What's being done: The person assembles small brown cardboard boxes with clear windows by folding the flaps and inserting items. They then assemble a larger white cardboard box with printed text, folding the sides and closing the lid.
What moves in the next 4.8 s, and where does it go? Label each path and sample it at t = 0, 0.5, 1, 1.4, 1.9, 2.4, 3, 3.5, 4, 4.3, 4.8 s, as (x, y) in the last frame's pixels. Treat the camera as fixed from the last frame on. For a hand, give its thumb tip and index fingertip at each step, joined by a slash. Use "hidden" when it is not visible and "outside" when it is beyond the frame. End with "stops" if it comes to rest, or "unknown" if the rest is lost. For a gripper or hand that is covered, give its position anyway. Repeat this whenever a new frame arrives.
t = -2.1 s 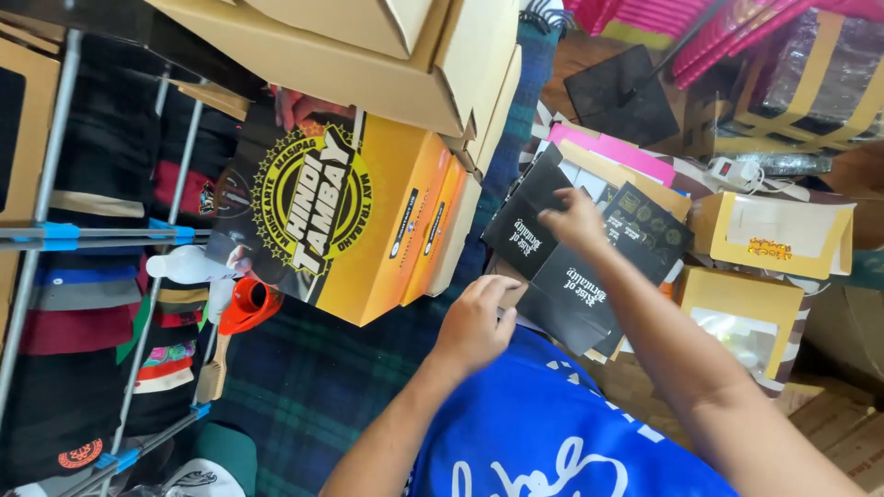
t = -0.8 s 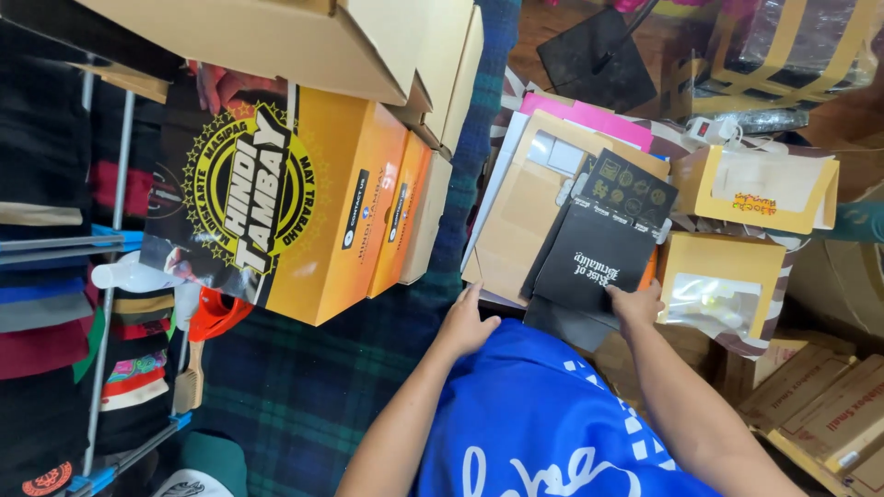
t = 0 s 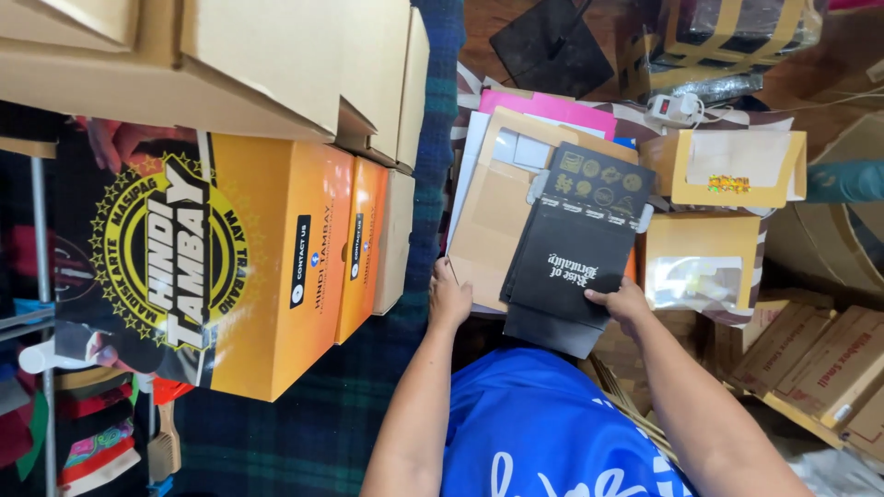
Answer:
flat black printed box blanks: (577, 248) (587, 243) (634, 226) (659, 224) (622, 234) (634, 222) (592, 362) outside stops
brown cardboard window box: (495, 210) (489, 224) (507, 230) (555, 235) (549, 237) (525, 235) (520, 271) (514, 255) (584, 251) (449, 380) (359, 403)
brown cardboard window box: hidden hidden hidden (482, 229) (491, 226) (499, 231) (465, 269) (417, 393) stops
left hand: (467, 284)/(446, 261) (462, 306)/(450, 289) (469, 296)/(459, 295) (502, 304)/(492, 299) (503, 290)/(487, 299) (450, 334)/(453, 301) (406, 412)/(403, 368) (442, 400)/(418, 351) outside/(364, 463) outside outside
right hand: (581, 293)/(603, 282) (596, 282)/(616, 268) (660, 267)/(684, 247) (687, 274)/(707, 263) (663, 277)/(681, 262) (654, 273)/(663, 254) (562, 259)/(543, 241) (577, 259)/(594, 257) (662, 270)/(664, 262) (409, 471)/(420, 458) (347, 391)/(327, 363)

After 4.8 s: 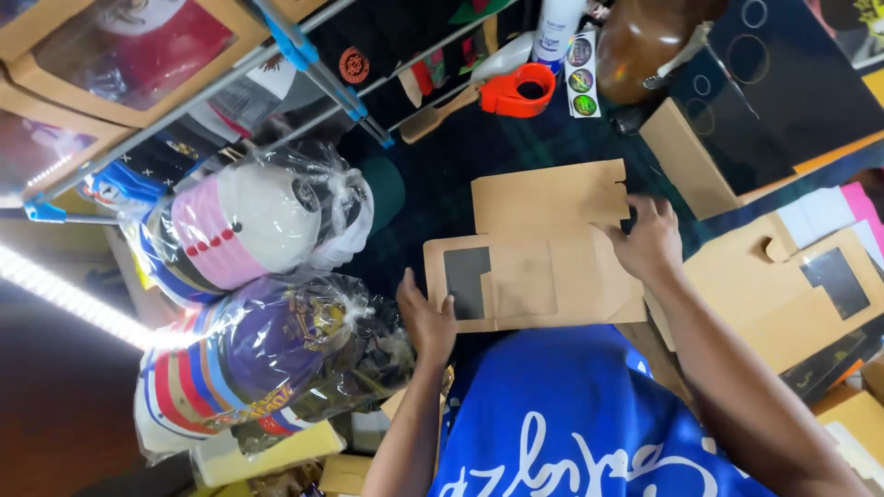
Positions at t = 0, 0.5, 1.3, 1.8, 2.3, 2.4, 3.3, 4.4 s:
brown cardboard window box: (541, 255) (539, 238) (512, 233) (537, 269) (544, 229) (561, 222) (524, 232) (528, 214)
left hand: (447, 295)/(405, 269) (502, 248)/(466, 220) (515, 234)/(493, 182) (579, 314)/(529, 257) (510, 303)/(476, 258) (511, 319)/(453, 232) (558, 313)/(506, 266) (534, 264)/(509, 188)
right hand: (610, 231)/(630, 200) (580, 237)/(603, 211) (559, 242)/(574, 221) (588, 289)/(592, 282) (665, 234)/(649, 187) (747, 213)/(675, 180) (554, 203)/(515, 161) (575, 231)/(557, 213)

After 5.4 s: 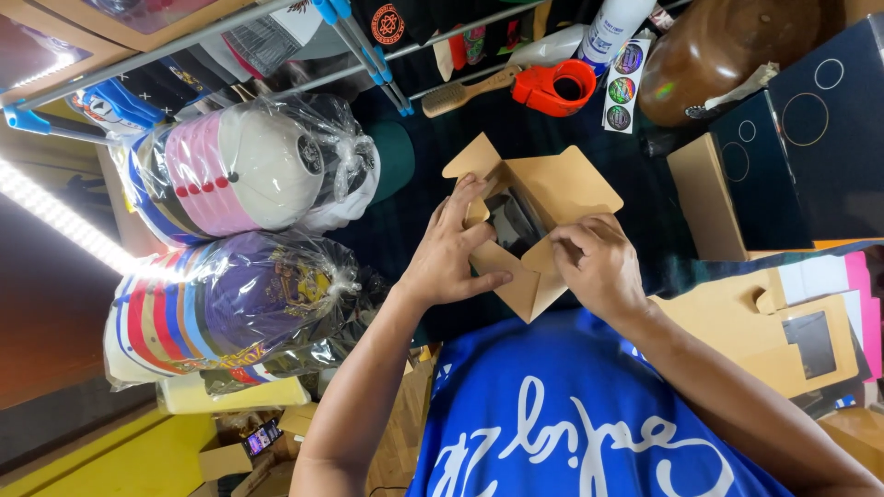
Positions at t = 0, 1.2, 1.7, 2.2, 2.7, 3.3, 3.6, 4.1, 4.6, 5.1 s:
brown cardboard window box: (532, 228) (523, 244) (535, 240) (536, 243) (532, 243) (533, 241) (529, 242) (520, 240) (511, 198) (528, 247)
left hand: (517, 282)/(492, 240) (509, 230)/(446, 194) (522, 243)/(473, 189) (520, 239)/(485, 193) (527, 237)/(494, 186) (528, 235)/(495, 185) (507, 220)/(493, 184) (501, 220)/(446, 187) (521, 294)/(496, 266) (480, 286)/(465, 274)
right hand: (556, 242)/(552, 234) (493, 187)/(497, 184) (524, 199)/(526, 185) (625, 164)/(617, 152) (523, 261)/(526, 206) (537, 246)/(534, 195) (530, 234)/(507, 200) (525, 217)/(538, 175) (567, 254)/(564, 210) (619, 207)/(592, 194)

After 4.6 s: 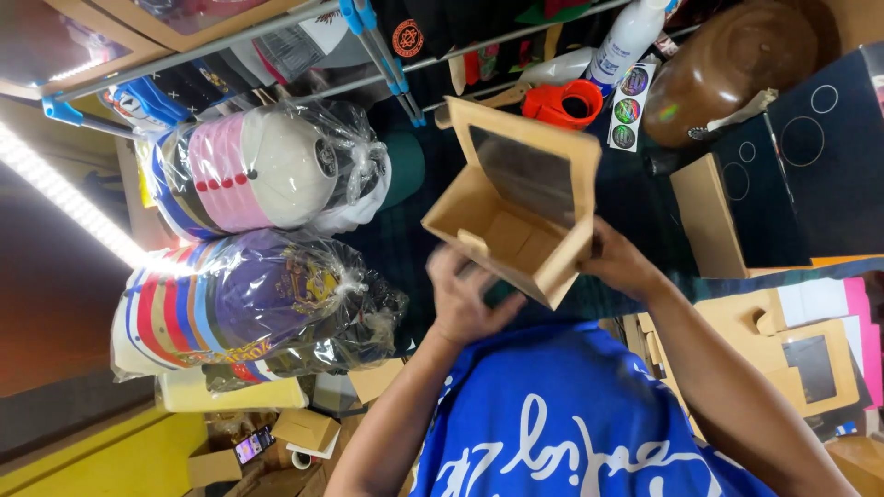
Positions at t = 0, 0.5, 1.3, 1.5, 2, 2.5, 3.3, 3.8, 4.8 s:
brown cardboard window box: (518, 207) (533, 255) (509, 228) (516, 246) (522, 262) (511, 254) (518, 256) (520, 258) (525, 236)
left hand: (525, 299)/(501, 270) (485, 291)/(471, 279) (460, 256)/(460, 230) (467, 263)/(429, 228) (443, 273)/(451, 253) (461, 297)/(454, 285) (475, 311)/(480, 303) (468, 318)/(483, 309) (525, 314)/(526, 258)
right hand: (571, 265)/(569, 222) (623, 219)/(597, 207) (563, 256)/(572, 213) (565, 253)/(598, 191) (569, 290)/(573, 249) (574, 272)/(575, 250) (577, 275)/(586, 260) (581, 279)/(589, 266) (550, 280)/(576, 251)

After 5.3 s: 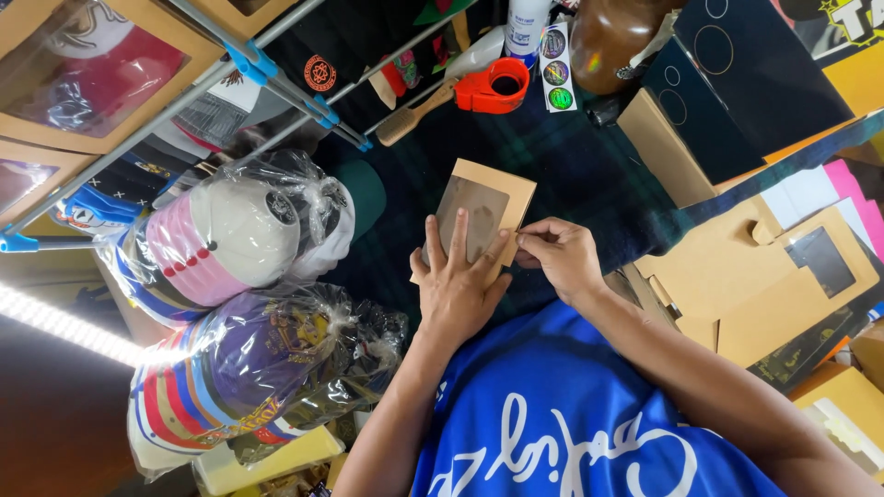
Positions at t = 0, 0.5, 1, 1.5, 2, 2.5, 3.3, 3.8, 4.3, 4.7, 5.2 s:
brown cardboard window box: (479, 221) (464, 216) (463, 217) (465, 219) (474, 221) (480, 260) (511, 242) (527, 241) outside outside outside
left hand: (508, 281)/(508, 234) (498, 260)/(490, 232) (492, 257)/(477, 240) (494, 267)/(481, 217) (527, 274)/(485, 224) (466, 217)/(474, 204) (402, 238)/(403, 232) (461, 307)/(459, 258) outside outside (668, 177)/(654, 150)
right hand: (516, 239)/(518, 233) (506, 239)/(503, 230) (489, 246)/(504, 244) (495, 248)/(495, 235) (518, 207)/(526, 188) (492, 228)/(486, 220) (540, 219)/(533, 187) (584, 277)/(610, 202) outside outside (775, 325)/(804, 349)

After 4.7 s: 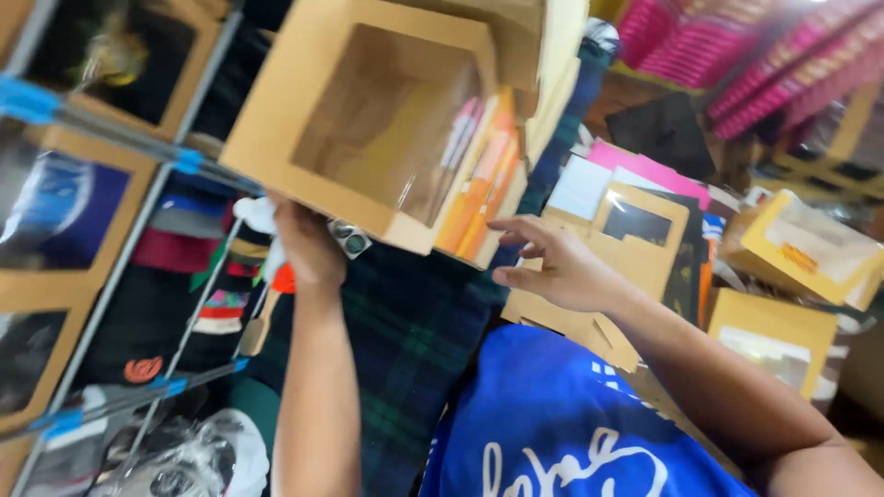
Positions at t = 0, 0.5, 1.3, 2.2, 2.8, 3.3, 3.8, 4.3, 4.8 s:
brown cardboard window box: (366, 117) (271, 271) stops
brown cardboard window box: (608, 269) (596, 280) (704, 273) (351, 344) (308, 400) (341, 385) (365, 349) (397, 388) (342, 368)
left hand: (284, 188)/(298, 151) (414, 295)/(394, 281) (495, 363)/(494, 340) (295, 441)/(266, 477) (301, 483)/(312, 488) (343, 469)/(355, 463) (328, 490)/(329, 471) (419, 457)/(366, 396) (319, 474)/(239, 422)
right hand: (495, 278)/(488, 220) (635, 302)/(676, 302) (742, 330)/(744, 306) (405, 354)/(414, 339) (334, 342)/(324, 299) (334, 373)/(353, 343) (389, 362)/(398, 346) (453, 413)/(460, 395) (413, 310)/(419, 259)

